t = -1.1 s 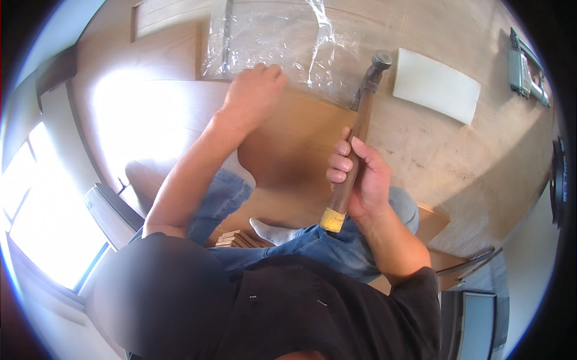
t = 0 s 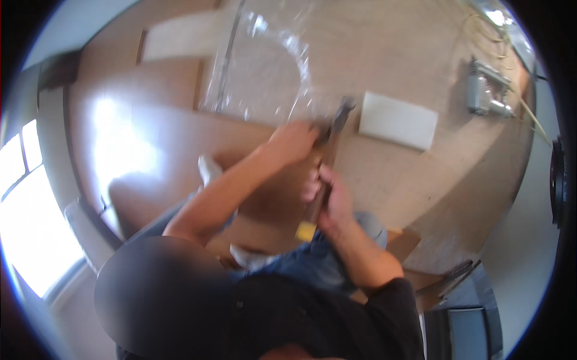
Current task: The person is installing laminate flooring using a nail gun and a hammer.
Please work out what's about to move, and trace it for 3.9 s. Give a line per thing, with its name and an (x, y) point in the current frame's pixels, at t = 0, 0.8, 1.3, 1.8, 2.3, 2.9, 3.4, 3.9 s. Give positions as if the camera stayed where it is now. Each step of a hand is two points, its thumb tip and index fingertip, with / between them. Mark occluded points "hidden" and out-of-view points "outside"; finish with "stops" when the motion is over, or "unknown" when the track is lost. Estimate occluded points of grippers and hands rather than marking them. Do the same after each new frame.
claw hammer with wooden handle and yellow end: (326, 165) (327, 170) (326, 170) (328, 170) (332, 166) (342, 168) (329, 165) (309, 162)
left hand: (308, 148)/(309, 138) (292, 130)/(299, 128) (288, 127)/(286, 121) (276, 98)/(278, 88) (289, 104)/(302, 68) (288, 98)/(301, 71) (239, 104)/(249, 96) (229, 131)/(243, 119)
right hand: (321, 168)/(315, 164) (328, 167)/(321, 161) (327, 168)/(319, 162) (328, 170)/(319, 164) (333, 177)/(322, 174) (332, 188)/(325, 185) (322, 181)/(316, 176) (300, 160)/(297, 165)

